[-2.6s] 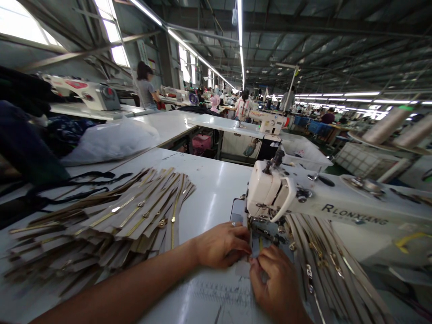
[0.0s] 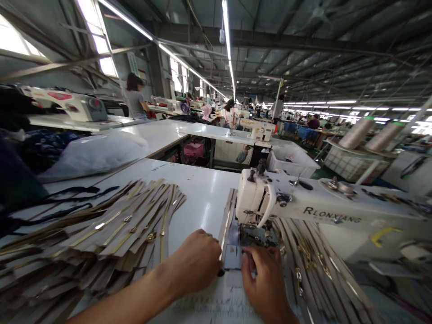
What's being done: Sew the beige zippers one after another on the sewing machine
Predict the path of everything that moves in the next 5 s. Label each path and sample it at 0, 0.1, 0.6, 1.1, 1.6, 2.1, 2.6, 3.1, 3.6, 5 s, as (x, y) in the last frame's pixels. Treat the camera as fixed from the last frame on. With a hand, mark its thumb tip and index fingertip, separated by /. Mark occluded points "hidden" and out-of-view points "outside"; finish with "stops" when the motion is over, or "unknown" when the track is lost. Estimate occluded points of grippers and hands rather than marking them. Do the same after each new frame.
beige zipper with gold teeth: (226, 225) (225, 226) (223, 250) (239, 288) (242, 299) (244, 300) (245, 302) (244, 301) (242, 297) (243, 300)
left hand: (218, 254)/(216, 259) (215, 246)/(220, 252) (223, 281)/(227, 290) (243, 245)/(235, 243) (238, 251)/(242, 255) (238, 254)/(242, 254) (237, 253)/(244, 249) (238, 251)/(244, 250) (241, 244)/(244, 248) (241, 248)/(246, 248)
right hand: (248, 257)/(243, 253) (249, 256)/(244, 253) (250, 256)/(245, 254) (248, 255)/(244, 252) (247, 256)/(242, 251) (247, 256)/(243, 251) (248, 257)/(242, 251) (247, 257)/(241, 252) (247, 253)/(242, 249) (250, 278)/(243, 265)

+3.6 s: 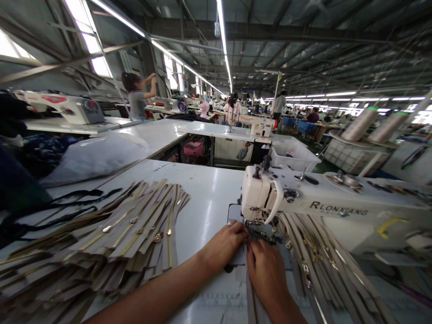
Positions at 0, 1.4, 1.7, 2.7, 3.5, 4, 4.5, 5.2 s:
beige zipper with gold teeth: (251, 292) (253, 295) (250, 293) (246, 278) (245, 268) (191, 221) (135, 223) hidden
left hand: (248, 241)/(251, 244) (248, 244)/(253, 244) (247, 243)/(253, 244) (244, 244)/(247, 245) (244, 245)/(245, 246) (198, 207)/(207, 209) (151, 199)/(151, 192) (243, 244)/(253, 242)
right hand: (254, 249)/(248, 245) (258, 274)/(251, 261) (258, 276)/(250, 264) (253, 250)/(246, 244) (252, 249)/(246, 237) (249, 252)/(242, 244) (255, 252)/(245, 241) (315, 254)/(308, 238)

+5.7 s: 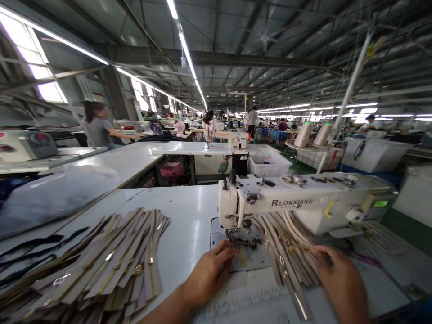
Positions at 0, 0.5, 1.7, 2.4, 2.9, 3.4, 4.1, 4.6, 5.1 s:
beige zipper with gold teeth: (308, 244) (222, 261) (203, 259) (218, 250) (218, 250) (218, 248) (224, 246) (226, 244) (225, 241)
left hand: (230, 261)/(242, 256) (237, 269)/(241, 272) (198, 219)/(199, 226) (217, 248)/(221, 247) (220, 248)/(224, 248) (219, 246)/(225, 246) (225, 242)/(227, 245) unknown
right hand: (319, 255)/(316, 254) (242, 259)/(234, 273) (210, 266)/(212, 282) (233, 260)/(226, 257) (234, 265)/(228, 262) (236, 262)/(228, 265) (236, 263)/(229, 259) (238, 259)/(231, 252) (237, 259)/(231, 252)

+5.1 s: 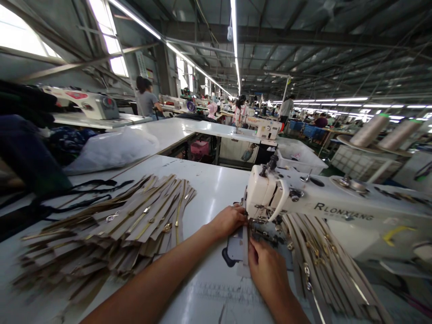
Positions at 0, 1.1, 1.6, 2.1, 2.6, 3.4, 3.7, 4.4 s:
beige zipper with gold teeth: (245, 227) (247, 220) (246, 225) (246, 224) (246, 218) (247, 215) stops
left hand: (248, 223)/(246, 229) (249, 251)/(253, 242) (249, 252)/(253, 251) (248, 254)/(254, 253) (248, 252)/(253, 249) (246, 243)/(252, 235) (245, 242)/(251, 228) (243, 242)/(250, 225)
right hand: (255, 248)/(249, 239) (257, 255)/(253, 249) (259, 265)/(257, 267) (260, 263)/(259, 270) (258, 258)/(254, 260) (258, 253)/(250, 240) (258, 253)/(251, 240) (254, 255)/(244, 244)

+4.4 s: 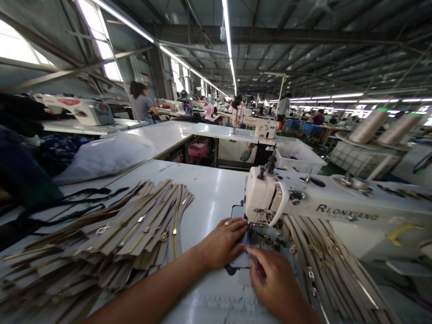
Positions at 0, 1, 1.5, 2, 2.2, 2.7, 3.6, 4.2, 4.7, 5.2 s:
beige zipper with gold teeth: (246, 216) (238, 238) (241, 248) (245, 260) (248, 261) (253, 280) (254, 289) (254, 291) stops
left hand: (244, 247)/(250, 229) (235, 277)/(242, 280) unknown

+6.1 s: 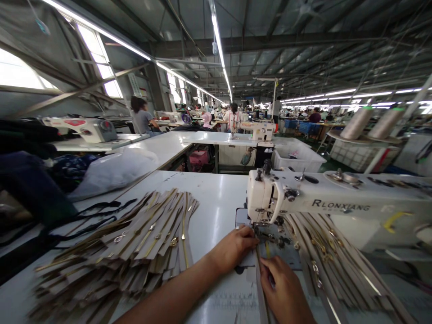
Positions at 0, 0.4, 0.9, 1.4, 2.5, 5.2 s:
beige zipper with gold teeth: (261, 286) (262, 290) (261, 284) (259, 278) (239, 259) hidden
left hand: (257, 245)/(264, 246) (256, 247)/(261, 250) (253, 249)/(258, 252) (252, 245)/(257, 248) (238, 256)/(238, 247) unknown
right hand: (268, 269)/(258, 264) (266, 268)/(256, 265) (262, 247)/(255, 248) (261, 247)/(255, 242) (256, 257)/(244, 250) (259, 255)/(249, 254)

